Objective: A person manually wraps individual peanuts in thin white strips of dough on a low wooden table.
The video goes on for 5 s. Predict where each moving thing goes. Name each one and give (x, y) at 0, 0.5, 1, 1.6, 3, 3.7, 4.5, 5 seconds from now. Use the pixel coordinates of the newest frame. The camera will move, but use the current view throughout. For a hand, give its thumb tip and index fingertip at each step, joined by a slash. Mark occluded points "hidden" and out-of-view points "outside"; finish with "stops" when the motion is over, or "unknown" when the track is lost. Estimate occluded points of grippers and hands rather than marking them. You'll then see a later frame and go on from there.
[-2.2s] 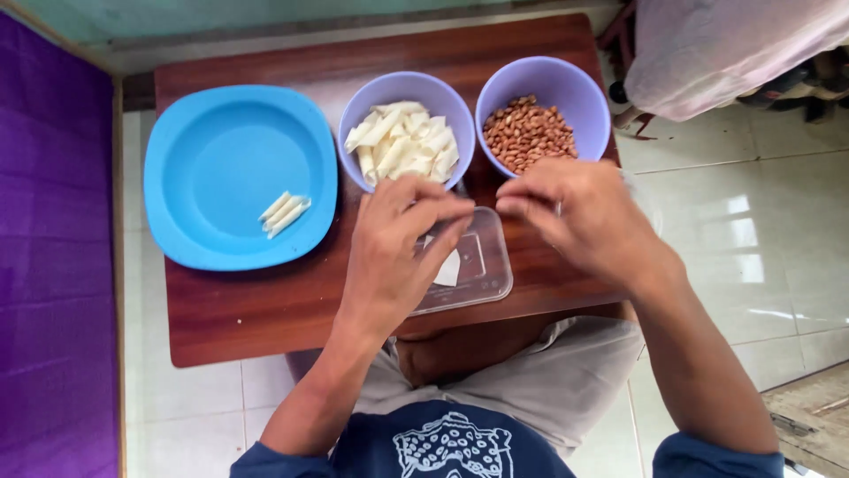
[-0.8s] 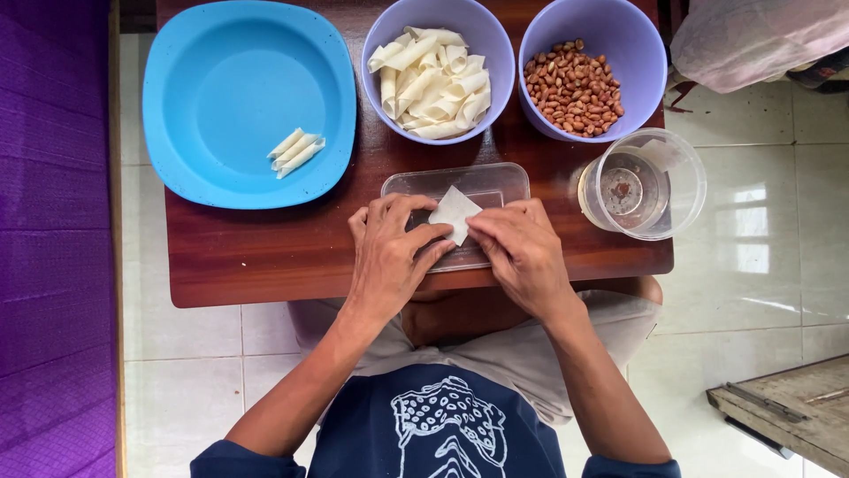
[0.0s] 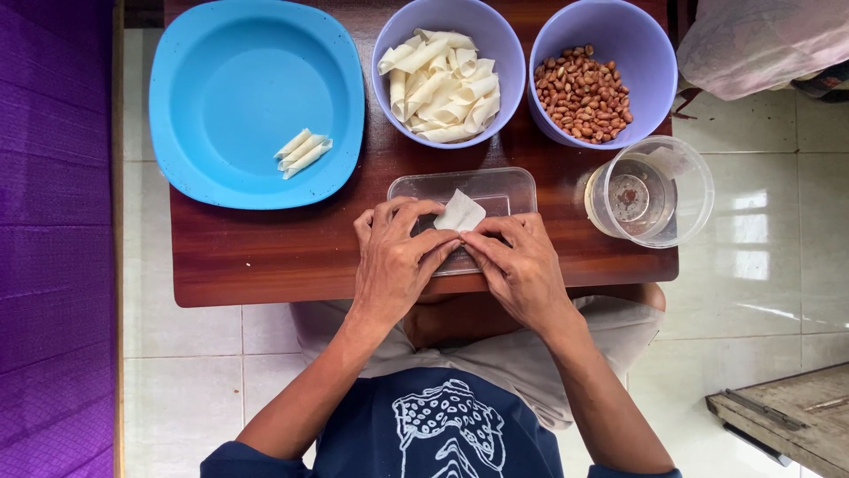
left hand: (459, 241)/(456, 239) (460, 245)/(458, 241) (461, 245)/(460, 239) (460, 244)/(458, 240) (456, 233)/(457, 224) (458, 230)/(455, 227) (456, 223)/(450, 222) (453, 220)/(448, 215)
right hand: (468, 243)/(460, 235) (468, 242)/(464, 236) (468, 241)/(465, 239) (472, 250)/(460, 243) (463, 230)/(463, 229) (465, 227)/(463, 225) (468, 228)/(459, 225) (468, 219)/(455, 212)

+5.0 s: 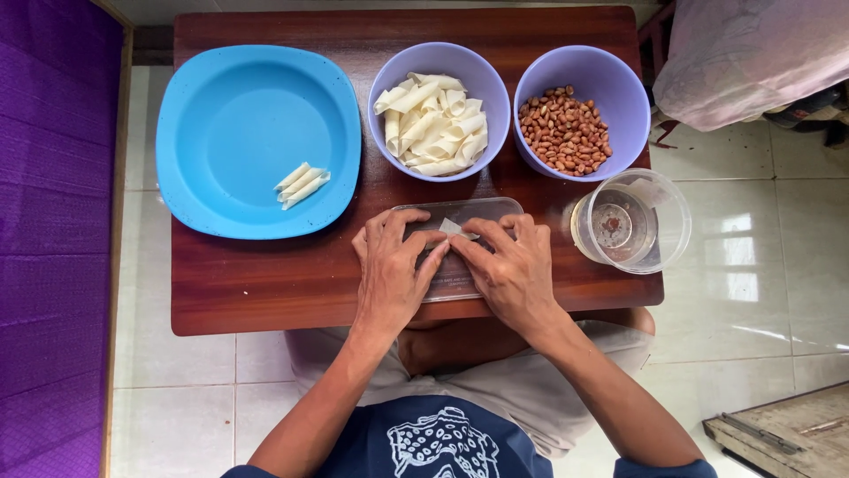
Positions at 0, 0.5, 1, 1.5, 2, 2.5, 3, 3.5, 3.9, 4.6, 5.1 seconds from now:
white dough wrapper: (450, 230) (451, 233) (464, 233) (462, 246) (463, 248) (461, 253) (456, 249) (442, 247) (441, 276) (461, 242) (455, 244)
left hand: (448, 245)/(444, 240) (424, 237)/(427, 205) (466, 250)/(459, 242) (471, 261)/(461, 234) (475, 267)/(472, 244) (481, 272)/(475, 242) (480, 262)/(465, 247) (472, 263)/(450, 230) (461, 291)/(470, 205) (460, 257)/(464, 246) (477, 260)/(485, 243)
right hand: (463, 243)/(451, 237) (461, 235)/(455, 232) (465, 242)/(455, 246) (469, 257)/(447, 260) (479, 260)/(446, 270) (481, 251)/(447, 278) (482, 240)/(441, 253) (473, 251)/(440, 247) (452, 285)/(435, 284) (466, 253)/(459, 250) (458, 256)/(456, 255)

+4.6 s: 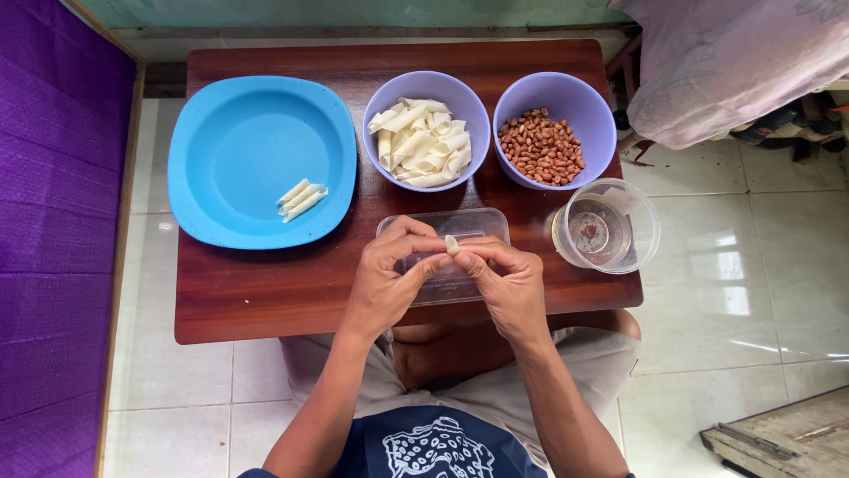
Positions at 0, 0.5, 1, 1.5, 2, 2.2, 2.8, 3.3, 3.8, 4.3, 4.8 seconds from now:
white dough wrapper: (451, 246) (445, 247) (451, 252) (465, 242) (454, 240) (455, 239) (461, 234) (455, 241) (450, 244) (466, 235) (474, 231)
left hand: (450, 259)/(454, 249) (466, 261)/(472, 244) (451, 247)/(453, 238) (414, 208)/(442, 202) (420, 206)/(432, 197) (427, 207)/(435, 198) (457, 242)/(457, 230) (456, 250)/(452, 237) (458, 257)/(458, 230) (461, 253)/(462, 244) (446, 250)/(447, 241)
right hand: (456, 256)/(449, 254) (449, 258)/(447, 258) (451, 258)/(448, 255) (463, 244)/(455, 238) (452, 247)/(441, 241) (451, 247)/(442, 241) (457, 245)/(458, 237) (448, 249)/(445, 239) (447, 254)/(442, 248) (464, 241)/(454, 236) (472, 237)/(464, 229)

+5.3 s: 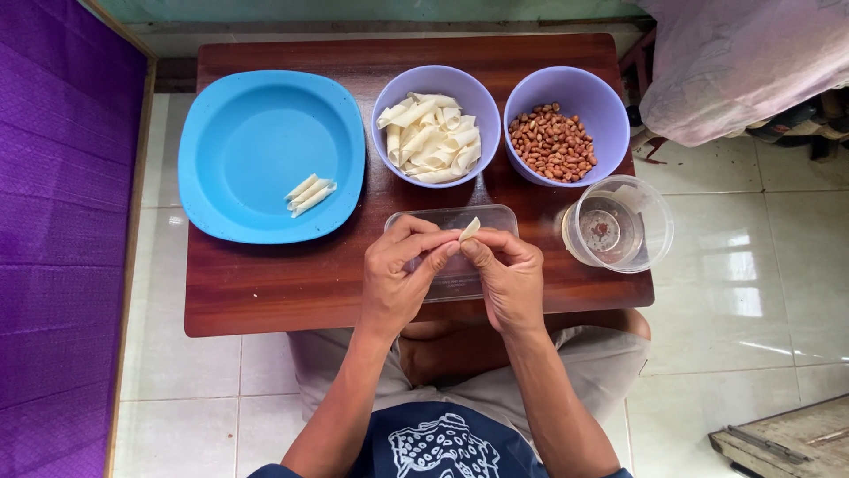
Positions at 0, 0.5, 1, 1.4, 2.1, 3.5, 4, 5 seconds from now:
white dough wrapper: (470, 231) (473, 234) (458, 233) (462, 228) (452, 217) (456, 218) (454, 218) (439, 222)
left hand: (458, 247)/(462, 233) (461, 250)/(469, 228) (467, 246)/(458, 212) (462, 242)/(457, 219) (430, 221)/(442, 220) (441, 229)/(452, 216) (442, 226)/(452, 213) (435, 232)/(437, 226)
right hand: (465, 244)/(465, 234) (465, 244)/(467, 234) (455, 248)/(462, 241) (459, 236)/(458, 229) (452, 230)/(453, 225) (456, 230)/(456, 225) (454, 229)/(455, 224) (435, 233)/(432, 225)

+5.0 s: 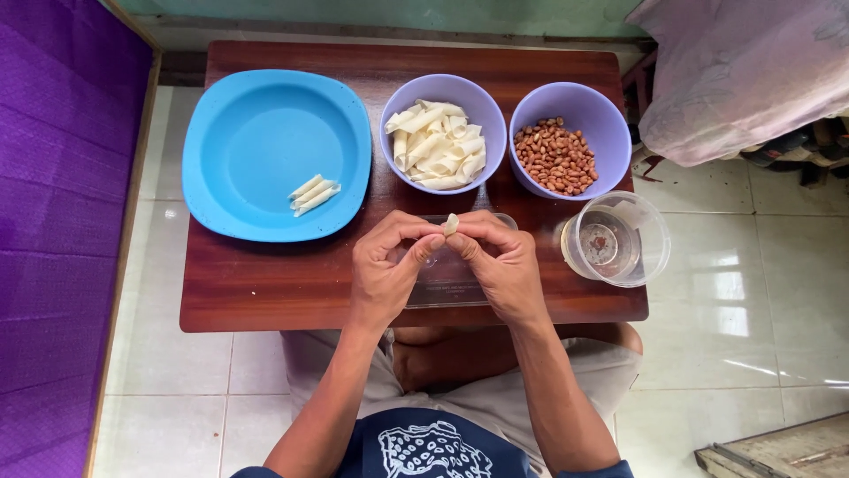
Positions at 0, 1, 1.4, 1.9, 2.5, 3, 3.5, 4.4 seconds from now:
white dough wrapper: (450, 226) (298, 186) (297, 189) (298, 189) (300, 190) (306, 189) (314, 187) (314, 187)
left hand: (444, 236)/(446, 230) (291, 191)/(294, 180) (290, 195)/(296, 185) (288, 194)/(295, 183) (290, 195)/(298, 184) (381, 155)/(392, 138) (461, 156)/(468, 127) (452, 140)/(459, 135)
right hand: (444, 238)/(441, 229) (315, 169)/(325, 180) (322, 176)/(325, 180) (317, 174)/(319, 178) (321, 174)/(326, 180) (464, 166)/(450, 146) (475, 137)/(467, 138) (465, 143)/(464, 142)

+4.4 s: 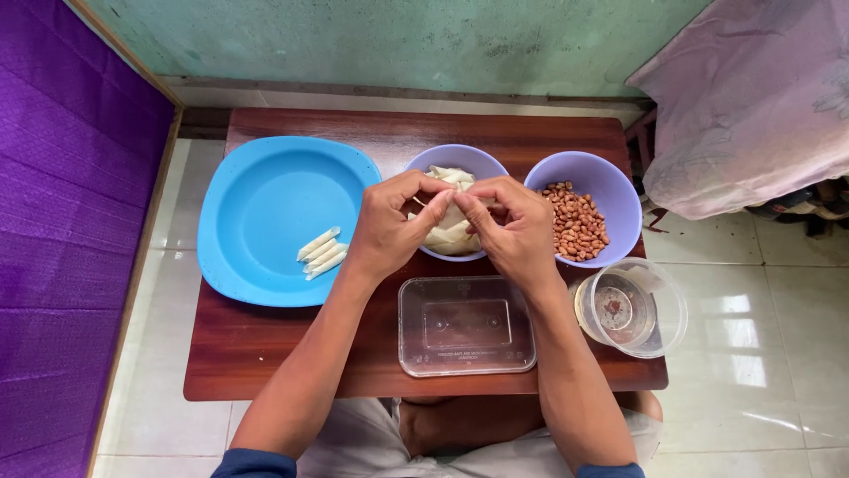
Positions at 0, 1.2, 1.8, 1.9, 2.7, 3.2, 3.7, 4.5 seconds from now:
white dough wrapper: (454, 203) (452, 220) (465, 186) (466, 188) (469, 200) (468, 197) (466, 200) (468, 211)
left hand: (449, 195)/(455, 190) (451, 188)/(433, 223) (457, 202)/(467, 194) (456, 204)/(463, 196) (459, 206)/(463, 177) (453, 193)/(462, 183) (452, 194)/(460, 168) (460, 197)/(460, 198)
right hand: (461, 197)/(460, 196) (466, 214)/(459, 205) (478, 199)/(473, 190) (476, 203)/(476, 191) (480, 201)/(492, 186) (479, 204)/(488, 186) (482, 202)/(486, 179) (480, 203)/(482, 199)

